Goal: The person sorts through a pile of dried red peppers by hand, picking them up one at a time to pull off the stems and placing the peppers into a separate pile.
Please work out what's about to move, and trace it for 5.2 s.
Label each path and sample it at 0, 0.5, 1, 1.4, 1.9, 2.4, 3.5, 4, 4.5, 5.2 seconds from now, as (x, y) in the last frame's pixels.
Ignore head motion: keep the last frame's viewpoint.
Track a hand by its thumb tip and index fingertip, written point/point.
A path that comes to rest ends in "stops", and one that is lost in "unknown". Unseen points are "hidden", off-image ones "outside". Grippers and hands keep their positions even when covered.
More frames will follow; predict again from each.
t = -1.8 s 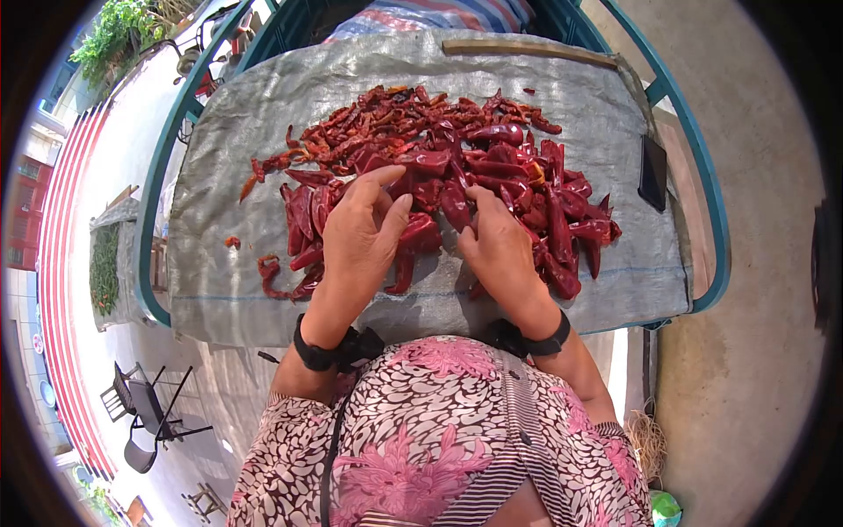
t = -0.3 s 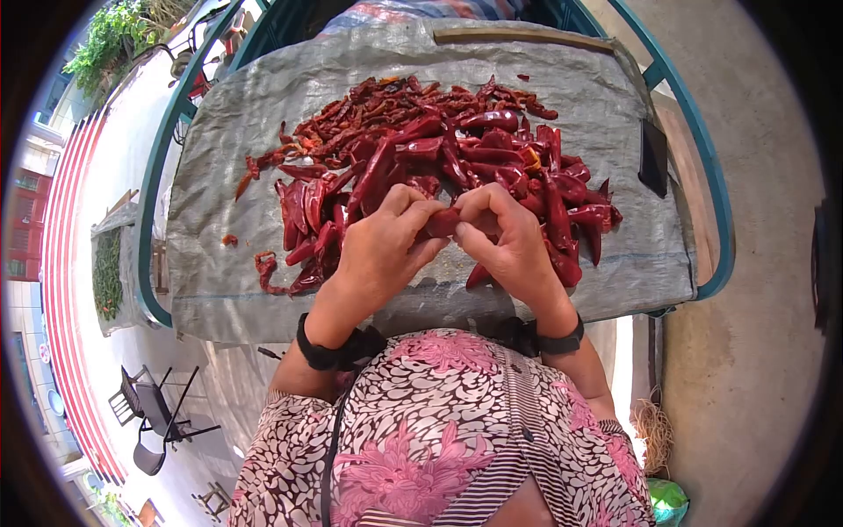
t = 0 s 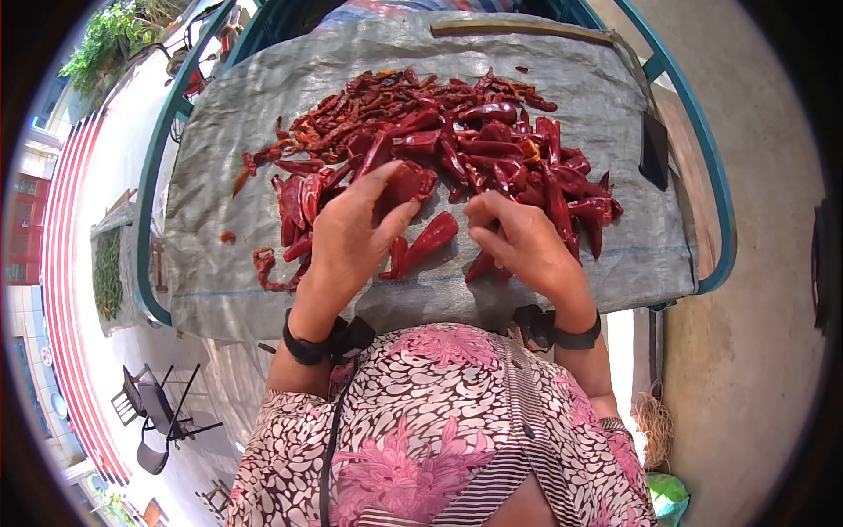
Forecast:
broad tapered red pepper: (431, 240) (447, 246) (457, 236) (450, 213) (456, 198) (456, 198) (456, 198) (456, 198) hidden hidden
flat wide red pepper: hidden hidden hidden hidden hidden (514, 193) (493, 210) (483, 196) hidden hidden
left hand: (411, 208)/(397, 166) (446, 241)/(448, 204) (445, 252)/(442, 230) (448, 234)/(438, 214) (464, 252)/(468, 221) (454, 258)/(443, 249) (481, 256)/(482, 207) (445, 246)/(435, 222) (472, 244)/(479, 188) (454, 221)/(433, 187)
right hand: (479, 232)/(470, 215) (506, 238)/(490, 230) (483, 213)/(483, 190) (501, 253)/(496, 223) (492, 287)/(493, 268) (529, 209)/(533, 173) (506, 216)/(513, 190) (492, 220)/(507, 188) (525, 213)/(530, 210) (503, 227)/(516, 214)

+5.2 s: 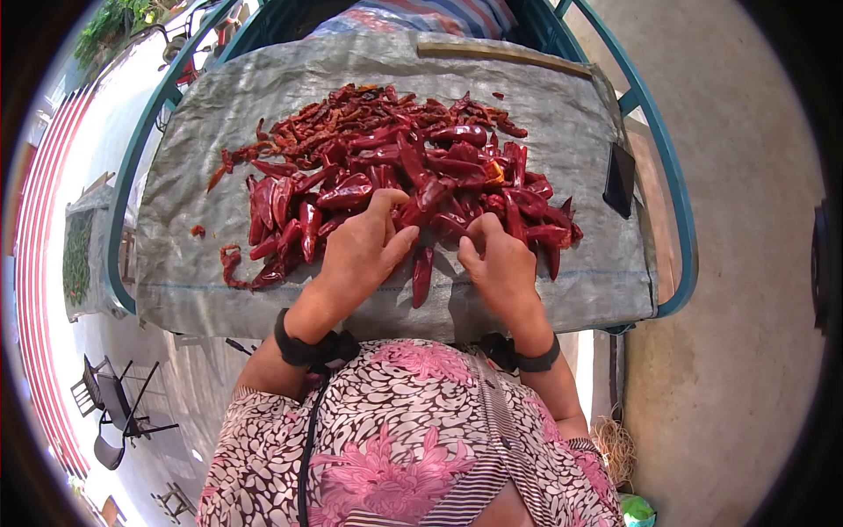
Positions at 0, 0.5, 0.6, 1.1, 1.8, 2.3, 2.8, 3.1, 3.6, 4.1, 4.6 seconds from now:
left hand: (416, 233)/(399, 199) (413, 225)/(412, 202) (410, 224)/(401, 183) (417, 241)/(414, 190) (407, 231)/(401, 219) (434, 270)/(437, 252) (458, 256)/(458, 211) (442, 219)/(420, 170) (491, 250)/(517, 213) (445, 235)/(436, 177) (442, 220)/(426, 196)
right hand: (463, 242)/(476, 231) (459, 228)/(473, 211) (453, 218)/(465, 195) (457, 203)/(462, 166) (484, 181)/(492, 153) (484, 182)/(488, 168) (512, 221)/(505, 204) (525, 252)/(536, 235) (520, 238)/(516, 219) (523, 274)/(525, 252) (523, 243)/(516, 230)

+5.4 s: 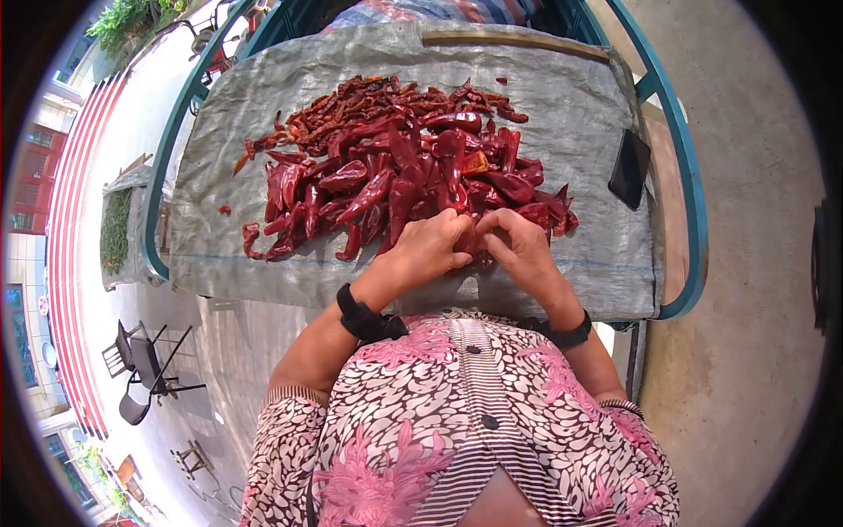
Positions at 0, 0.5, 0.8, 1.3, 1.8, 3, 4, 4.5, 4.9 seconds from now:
left hand: (468, 260)/(458, 237) (450, 233)/(445, 196) (462, 234)/(465, 192) (444, 222)/(418, 195) (447, 215)/(434, 216) (466, 187)/(463, 183) (493, 205)/(489, 177) (511, 208)/(515, 199) (503, 213)/(504, 192)
right hand: (486, 241)/(482, 228) (521, 196)/(525, 180) (499, 221)/(497, 202) (544, 216)/(546, 197) (505, 207)/(510, 183) (499, 219)/(488, 199) (536, 225)/(544, 204) (531, 240)/(533, 219) (514, 243)/(530, 221)

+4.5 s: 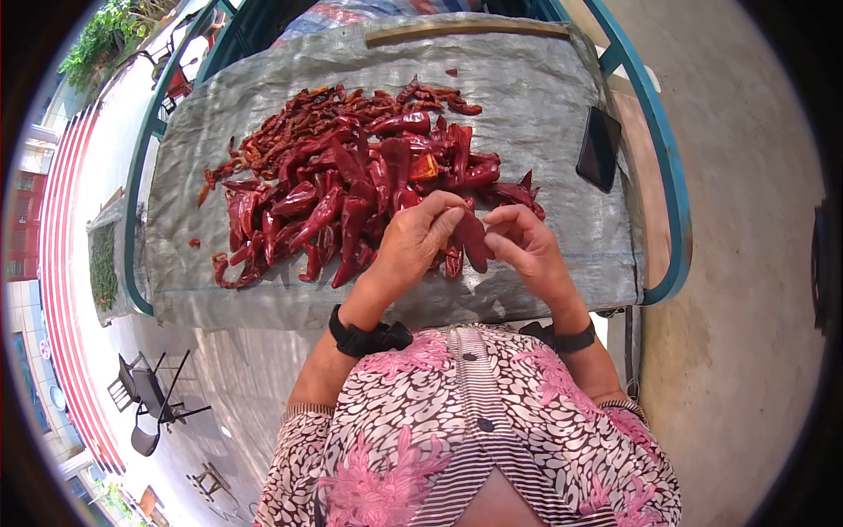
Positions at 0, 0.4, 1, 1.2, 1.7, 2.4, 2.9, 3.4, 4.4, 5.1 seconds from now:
short flat dark red pepper: (470, 237) (470, 235) (484, 212) (484, 212) (478, 231) hidden hidden hidden hidden hidden
wrinkled dark red pepper: (511, 195) (511, 195) (511, 195) (511, 195) (511, 195) (502, 177) (498, 195) hidden hidden hidden
left hand: (459, 214)/(465, 202) (452, 220)/(453, 196) (451, 223)/(458, 220) (453, 229)/(457, 223) (467, 231)/(469, 212) (448, 224)/(445, 202) (457, 261)/(460, 242) (453, 266)/(456, 250) (448, 262)/(456, 242) (430, 257)/(437, 237)
right hand: (486, 244)/(486, 221) (474, 245)/(489, 219) (511, 227)/(522, 210) (508, 228)/(518, 209) (479, 250)/(480, 215) (530, 167)/(529, 151) (515, 172)/(514, 164) (486, 174)/(492, 172) (512, 158)/(513, 144) (495, 149)/(498, 136)

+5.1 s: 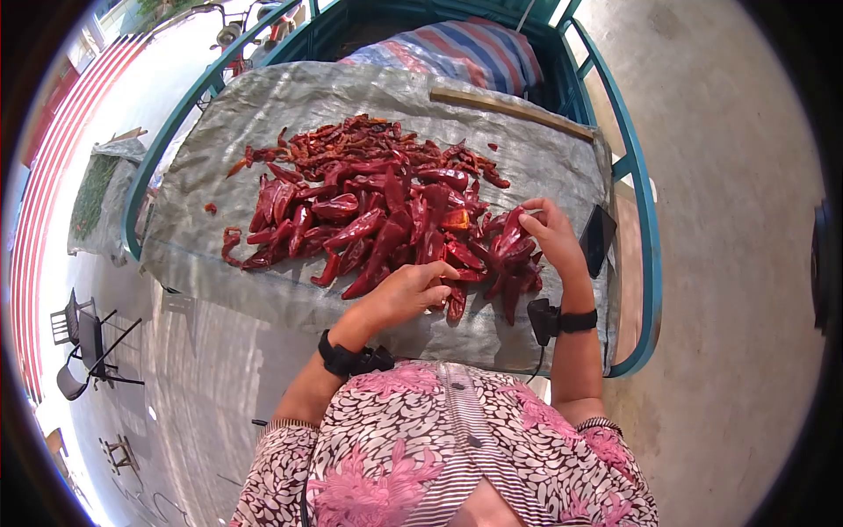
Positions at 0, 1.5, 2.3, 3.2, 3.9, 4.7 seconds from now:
red pepper with orange patch: (456, 220) (453, 221) (466, 227) (448, 220) (448, 205) (448, 205)
left hand: (449, 290)/(457, 277) (434, 222)/(439, 209) (450, 241)/(454, 223) (434, 239)/(431, 223) (429, 213)/(435, 195) (422, 211)/(430, 179)
right hand: (518, 219)/(522, 210) (475, 208)/(483, 192) (474, 233)/(473, 214) (461, 193)/(464, 182) (476, 181)/(470, 188) (451, 208)/(461, 176)

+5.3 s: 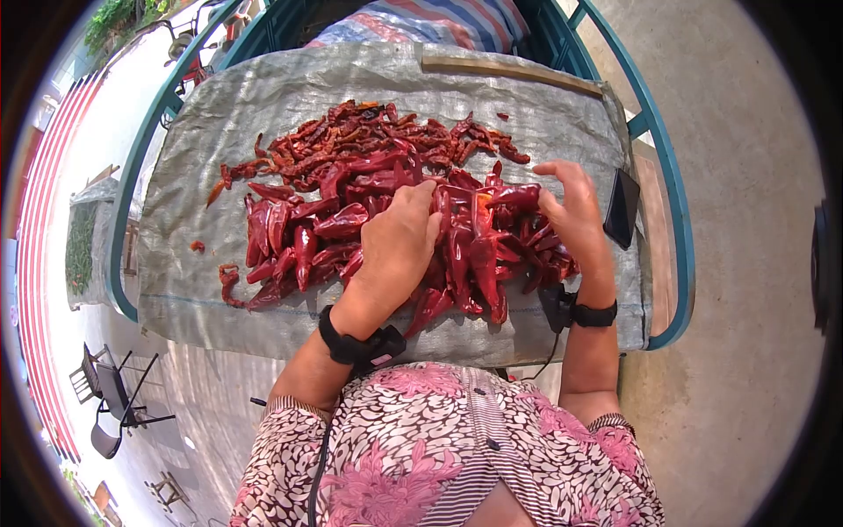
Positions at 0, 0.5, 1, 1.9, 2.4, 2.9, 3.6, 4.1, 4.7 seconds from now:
slender dark red pepper: hidden hidden hidden hidden hidden (438, 230) (444, 256) (448, 273) hidden
left hand: (434, 214)/(432, 183) (443, 223)/(436, 199) (463, 240)/(463, 227) (393, 226)/(403, 204) (424, 276)/(421, 250) (452, 240)/(447, 209) (423, 204)/(407, 176) (461, 282)/(455, 270) (375, 185)/(381, 175)
right hand: (543, 192)/(539, 172) (478, 190)/(481, 177) (479, 225)/(478, 216) (489, 190)/(490, 173) (453, 197)/(459, 184) (465, 255)/(466, 247) (514, 255)/(523, 226) (482, 259)/(477, 253) (531, 223)/(528, 206)

